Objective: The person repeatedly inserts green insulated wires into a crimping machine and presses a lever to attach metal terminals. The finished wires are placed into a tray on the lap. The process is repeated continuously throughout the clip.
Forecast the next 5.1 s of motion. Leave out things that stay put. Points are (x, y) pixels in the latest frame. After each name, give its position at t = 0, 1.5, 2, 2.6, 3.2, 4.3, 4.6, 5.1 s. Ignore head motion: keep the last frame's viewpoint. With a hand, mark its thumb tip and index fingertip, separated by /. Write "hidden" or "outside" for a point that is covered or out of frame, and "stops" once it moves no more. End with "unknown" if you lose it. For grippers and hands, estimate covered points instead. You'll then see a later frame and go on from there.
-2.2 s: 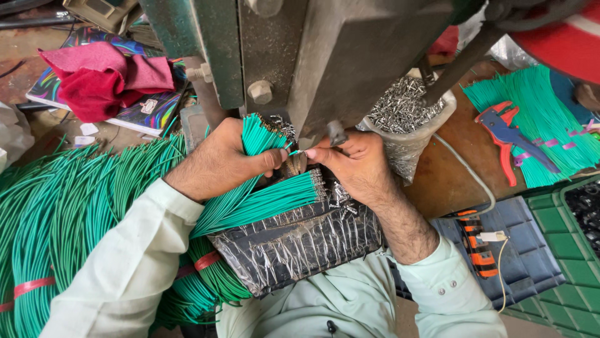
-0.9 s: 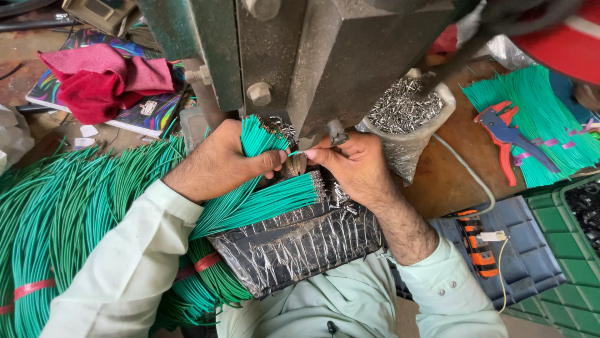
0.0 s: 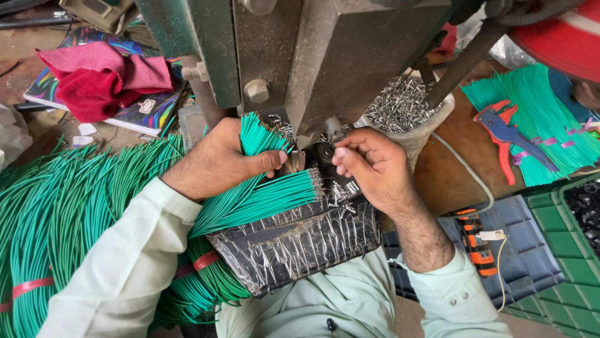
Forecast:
right hand: (340, 153)/(338, 148) (325, 155)/(319, 146) (313, 153)/(313, 151) (347, 169)/(347, 160) (313, 153)/(313, 151) (322, 153)/(316, 147) (312, 151)/(316, 153) (340, 190)/(335, 181)

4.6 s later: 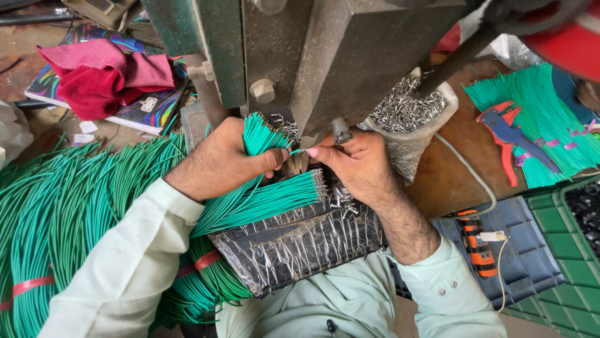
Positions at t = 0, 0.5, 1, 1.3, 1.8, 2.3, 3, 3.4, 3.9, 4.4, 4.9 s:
left hand: (284, 158)/(277, 167) (286, 158)/(284, 159) (284, 157)/(278, 165) (285, 156)/(280, 165) (285, 160)/(285, 158) (284, 157)/(282, 158) (286, 156)/(280, 163) (286, 159)/(283, 160) (284, 157)/(281, 162) (286, 162)/(287, 157) (283, 157)/(279, 163)
right hand: (314, 151)/(318, 153) (342, 191)/(337, 181) (325, 153)/(320, 147) (316, 152)/(314, 151) (339, 199)/(340, 187) (322, 151)/(318, 145) (342, 185)/(342, 177) (341, 155)/(337, 150) (315, 150)/(313, 148) (345, 196)/(343, 189) (320, 151)/(315, 146)

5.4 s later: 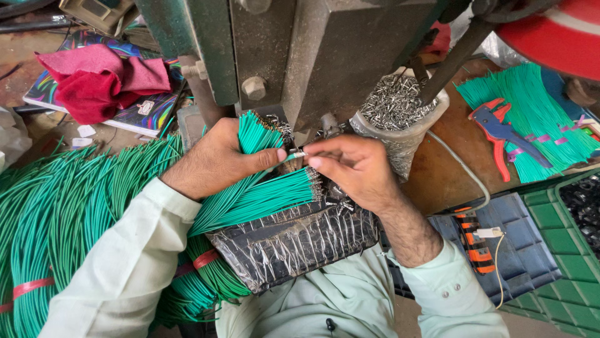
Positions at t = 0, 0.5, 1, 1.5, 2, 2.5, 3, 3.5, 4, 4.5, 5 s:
right hand: (317, 162)/(311, 156) (334, 162)/(330, 157) (308, 150)/(307, 149) (351, 183)/(346, 172) (325, 152)/(319, 144) (308, 150)/(309, 150) (355, 184)/(355, 179) (311, 150)/(308, 147) (330, 171)/(322, 163) (341, 160)/(335, 155) (311, 150)/(309, 149)

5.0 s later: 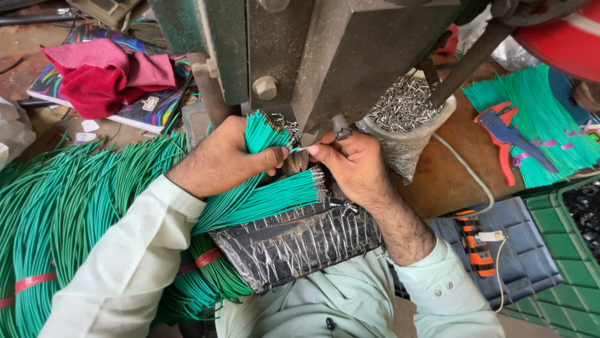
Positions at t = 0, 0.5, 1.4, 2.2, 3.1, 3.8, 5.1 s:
left hand: (284, 154)/(279, 163) (290, 165)/(285, 157) (284, 154)/(283, 159) (285, 156)/(284, 157) (288, 165)/(286, 158) (286, 156)/(287, 154) (285, 156)/(284, 152)
right hand: (315, 149)/(313, 148) (337, 169)/(331, 162) (314, 150)/(311, 144) (340, 154)/(334, 150) (344, 180)/(340, 173) (330, 153)/(324, 146) (326, 151)/(321, 146)

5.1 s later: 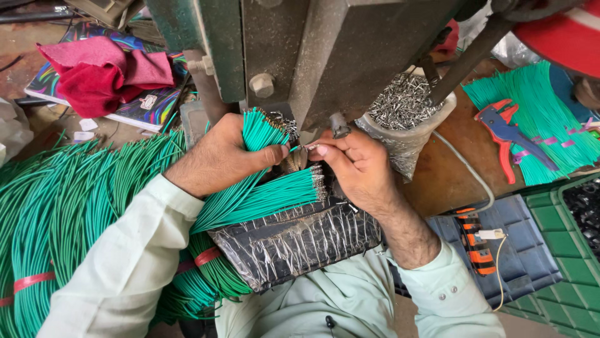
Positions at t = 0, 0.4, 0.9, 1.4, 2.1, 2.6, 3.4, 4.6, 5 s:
left hand: (283, 154)/(282, 149) (283, 152)/(282, 155) (285, 156)/(284, 152) (283, 153)/(283, 153) (287, 161)/(285, 153) (285, 156)/(281, 154) (283, 154)/(277, 157) (286, 155)/(279, 160) (291, 167)/(287, 157)
right hand: (324, 149)/(319, 144) (314, 148)/(311, 146) (359, 189)/(354, 178) (323, 147)/(318, 142) (337, 181)/(331, 174) (345, 151)/(339, 147) (323, 164)/(318, 158) (312, 149)/(312, 147) (370, 124)/(365, 113)

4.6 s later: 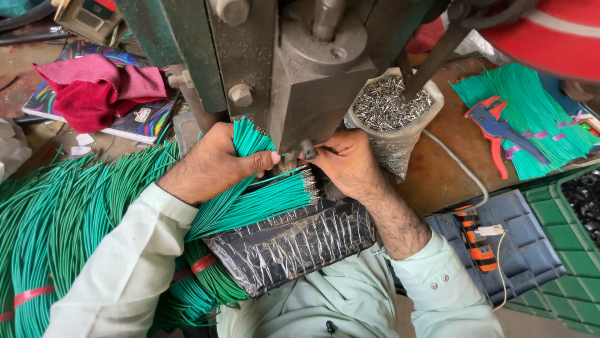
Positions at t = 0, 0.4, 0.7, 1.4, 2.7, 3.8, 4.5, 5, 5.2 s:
left hand: (276, 160)/(269, 165) (281, 171)/(277, 162) (280, 171)/(278, 167) (273, 163)/(273, 164) (272, 159)/(265, 168) stops
right hand: (303, 152)/(302, 151) (358, 125)/(352, 115) (396, 114)/(392, 103) (349, 190)/(343, 184) (303, 155)/(299, 151) (306, 151)/(305, 150) (348, 178)/(348, 168) (317, 152)/(312, 148) (305, 153)/(301, 149)

